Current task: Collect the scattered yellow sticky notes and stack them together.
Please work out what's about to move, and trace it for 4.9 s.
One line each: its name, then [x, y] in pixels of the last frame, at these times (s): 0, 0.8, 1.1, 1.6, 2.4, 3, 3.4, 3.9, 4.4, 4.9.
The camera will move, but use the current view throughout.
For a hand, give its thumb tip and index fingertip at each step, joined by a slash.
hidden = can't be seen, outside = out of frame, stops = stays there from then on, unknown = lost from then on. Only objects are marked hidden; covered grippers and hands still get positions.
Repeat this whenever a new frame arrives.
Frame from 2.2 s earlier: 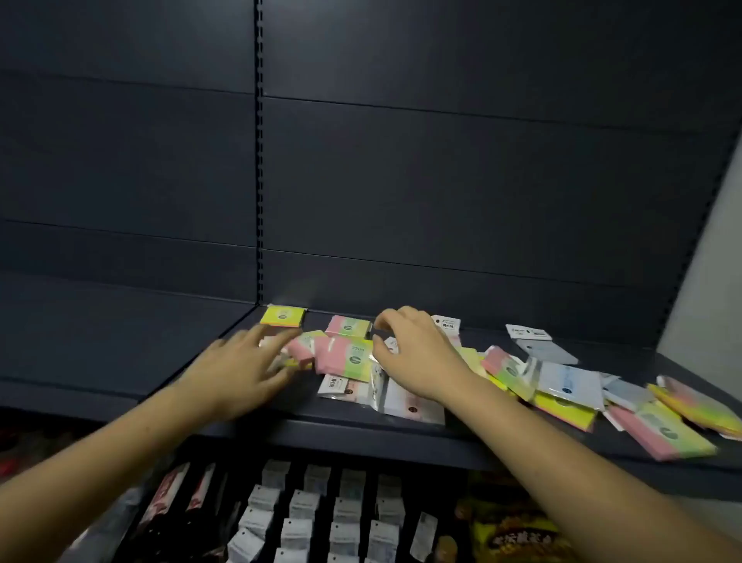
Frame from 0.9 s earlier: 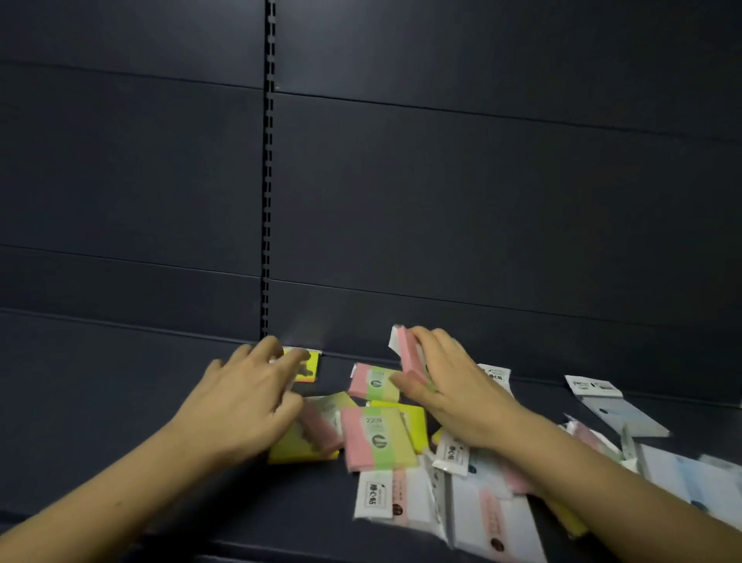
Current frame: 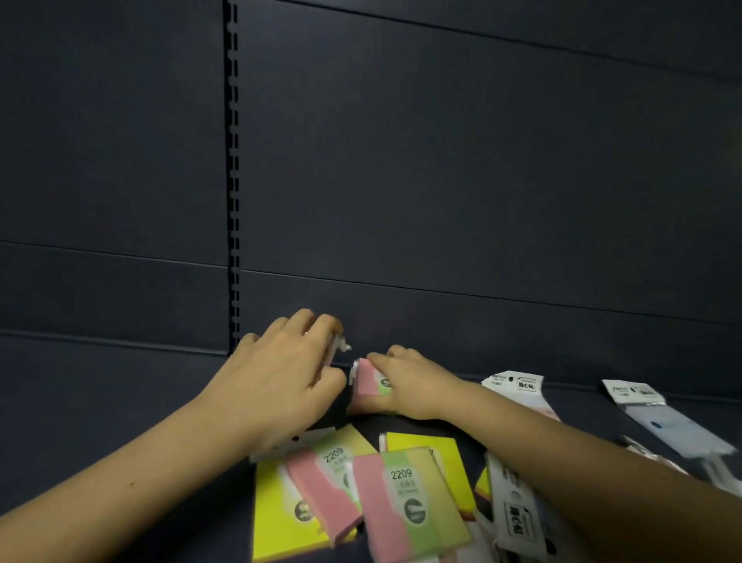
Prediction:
pink and green sticky note pad: [373, 378] [398, 381] [407, 382] stops
white sticky note pack with pink label: [334, 348] [534, 383] [567, 356] [548, 394] [547, 396] [525, 408] stops
white sticky note pack with blue label: outside outside outside outside outside outside outside outside [707, 415] [700, 403]
pink and green sticky note pad: [631, 524] [631, 524] [631, 524] [631, 524] [631, 524] [631, 524] [648, 513] [641, 502] [638, 469] [631, 427]
left hand: [335, 364]/[346, 331] [580, 404]/[533, 375] [602, 371]/[569, 343] [586, 421]/[551, 386] [628, 431]/[547, 391] [739, 439]/[636, 415] outside/[677, 471] outside/[664, 475] outside/[633, 433] [719, 448]/[626, 394]
right hand: [343, 411]/[367, 368] [628, 392]/[598, 359] [706, 385]/[672, 353] outside outside outside outside outside [710, 443]/[692, 397] [692, 428]/[685, 388]

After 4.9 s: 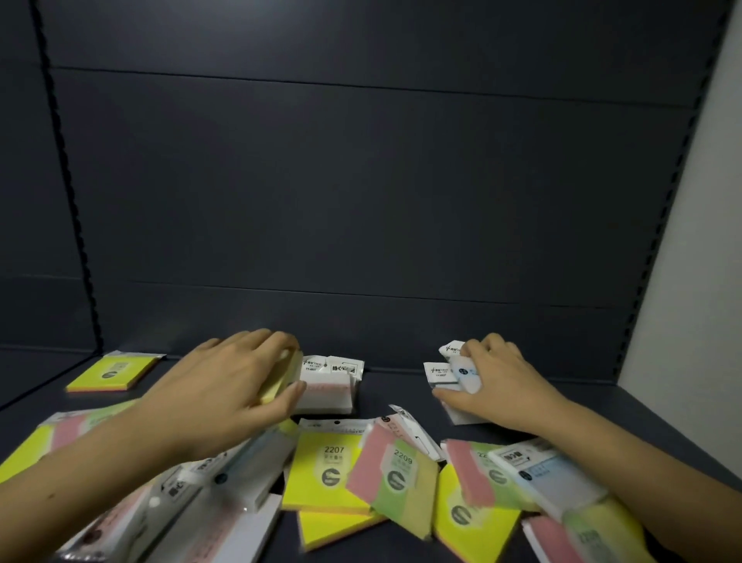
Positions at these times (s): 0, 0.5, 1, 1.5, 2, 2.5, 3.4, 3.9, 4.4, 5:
white sticky note pack with blue label: [466, 373] [450, 386] [464, 393] stops
pink and green sticky note pad: [279, 376] [227, 378] [169, 344] [108, 353] [114, 338] [215, 353] [219, 361] [210, 363] stops
pink and green sticky note pad: [126, 446] [126, 446] [126, 446] [126, 446] [126, 446] [126, 446] [126, 446] [123, 449] [136, 400] [196, 411]
yellow sticky note pad: [26, 453] [26, 453] [26, 453] [26, 453] [26, 453] [26, 453] [26, 453] [26, 453] [35, 460] outside
left hand: [304, 383]/[305, 353] [238, 387]/[252, 351] [173, 367]/[199, 315] [105, 389]/[122, 302] [103, 356]/[126, 321] [223, 363]/[212, 337] [221, 350]/[218, 334] [72, 358]/[82, 353] [44, 482]/[102, 390] outside/[68, 384]
right hand: [432, 391]/[459, 361] [412, 409]/[446, 385] [389, 373]/[415, 336] [256, 378]/[272, 332] [209, 362]/[230, 329] [198, 355]/[214, 331] [132, 402]/[167, 381] [21, 503]/[114, 408] [30, 450]/[133, 361] [92, 482]/[197, 353]

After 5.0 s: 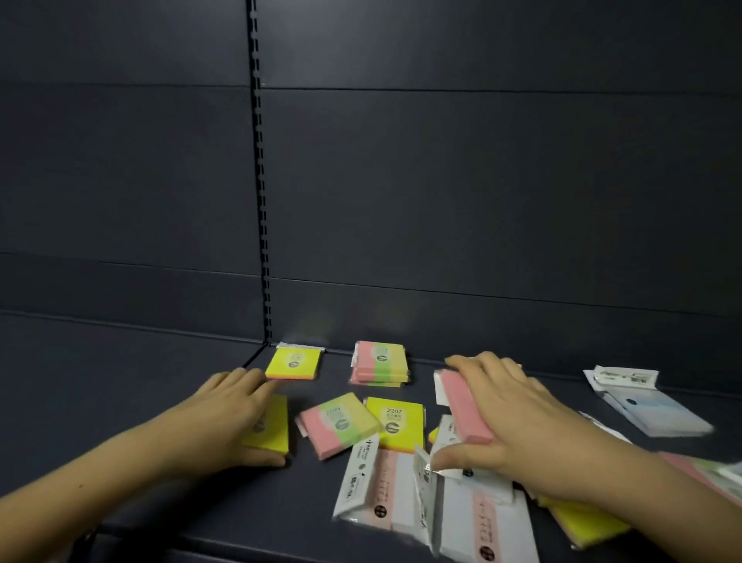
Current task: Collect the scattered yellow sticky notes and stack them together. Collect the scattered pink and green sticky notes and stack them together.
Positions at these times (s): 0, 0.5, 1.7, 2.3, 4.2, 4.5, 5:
pink and green sticky note pad: [465, 407] [384, 383] [387, 351] [368, 349] [396, 352] stops
yellow sticky note pad: [268, 425] [230, 383] [311, 361] [294, 356] [307, 356] stops
left hand: [292, 463]/[297, 373] [242, 411]/[255, 323] [312, 373]/[325, 331] [288, 363]/[306, 330] unknown
right hand: [424, 465]/[438, 353] [326, 414]/[371, 341] [334, 364]/[375, 316] [332, 377]/[357, 327] outside outside outside/[716, 442]

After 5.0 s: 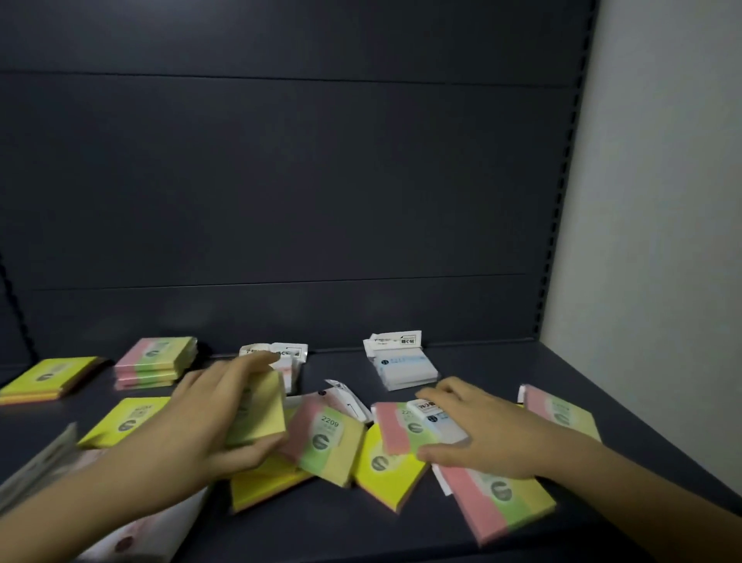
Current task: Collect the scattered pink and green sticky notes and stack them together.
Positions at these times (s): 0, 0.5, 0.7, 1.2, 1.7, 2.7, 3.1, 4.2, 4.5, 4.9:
pink and green sticky note pad: hidden [338, 396] [344, 394] [314, 391] [283, 401] [193, 402] [152, 376] [172, 353] [168, 347] [168, 347]
white sticky note pack with blue label: [441, 423] [482, 376] [493, 366] [415, 355] [387, 360] [417, 360] [428, 359] stops
yellow sticky note pad: [125, 420] [125, 420] [125, 420] [125, 420] [125, 420] [125, 420] [125, 420] [125, 420] [125, 420] [163, 412]
right hand: [415, 453]/[411, 386] [455, 392]/[457, 339] [467, 394]/[466, 328] [391, 383]/[411, 340] [367, 385]/[386, 346] [287, 362]/[301, 342] [258, 366]/[269, 348] [257, 382]/[264, 378] [240, 388]/[250, 384] [259, 405]/[272, 407]

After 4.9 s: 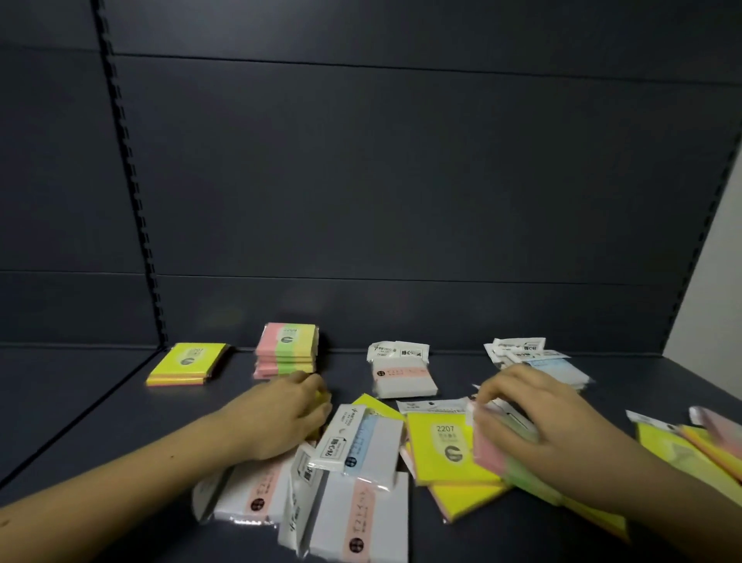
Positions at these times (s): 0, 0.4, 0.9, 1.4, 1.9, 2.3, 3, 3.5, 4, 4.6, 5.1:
yellow sticky note pad: [321, 406] [317, 406] [300, 395] [275, 339] [250, 372] [211, 365] [106, 334] [206, 341] [215, 347] [184, 352] [184, 352]
white sticky note pack with pink label: [359, 515] [359, 515] [359, 515] [346, 516] [335, 517] [324, 452] [212, 356] [234, 366] [262, 381] [303, 372] [393, 326]
left hand: [333, 402]/[327, 395] [328, 417]/[328, 382] [328, 407]/[324, 365] [288, 347]/[296, 318] [243, 381]/[273, 324] [216, 377]/[219, 326] [83, 338]/[103, 309] [210, 334]/[196, 315] [224, 347]/[215, 333] [228, 347]/[230, 336] [231, 341]/[232, 333]
right hand: [474, 413]/[477, 415] [461, 438]/[465, 432] [352, 533]/[323, 507] [328, 547]/[302, 478] [336, 488]/[328, 496] [267, 485]/[279, 402] [117, 381]/[203, 328] [125, 407]/[238, 328] [176, 410]/[257, 337] [234, 393]/[288, 331] [340, 349]/[373, 303]

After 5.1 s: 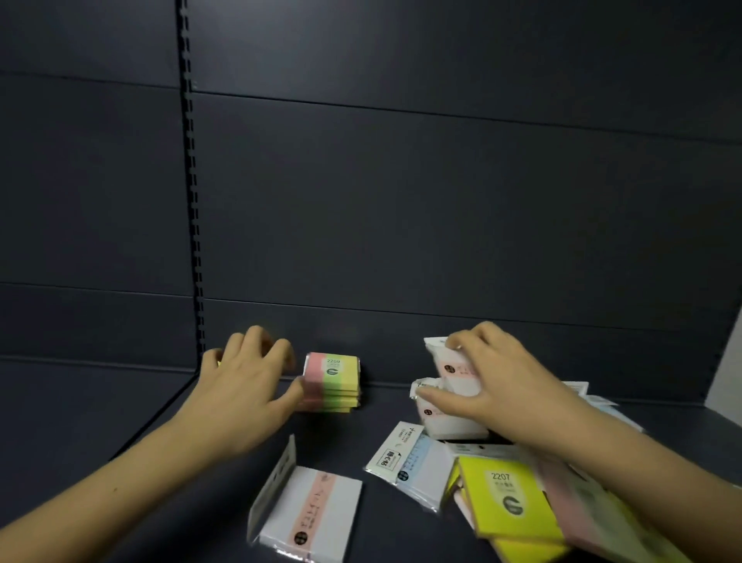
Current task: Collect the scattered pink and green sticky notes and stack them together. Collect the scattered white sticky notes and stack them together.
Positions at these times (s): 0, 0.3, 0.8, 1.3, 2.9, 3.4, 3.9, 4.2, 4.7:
white sticky note pack with pink label: [459, 368] [459, 383] [431, 405] [450, 407] [468, 406] stops
yellow sticky note pad: [508, 497] [508, 497] [508, 497] [508, 497] [514, 490] [515, 442] [587, 459] [672, 479] [684, 477]
left hand: [301, 376]/[292, 366] [307, 406]/[308, 395] [351, 443]/[347, 439] [393, 436]/[382, 432] [601, 523]/[506, 465] [591, 456]/[506, 412] [657, 478]/[594, 424] outside/[672, 452] outside/[695, 458]
right hand: [416, 392]/[436, 342] [425, 400]/[447, 374] [407, 421]/[430, 401] [445, 390]/[443, 366] outside unknown

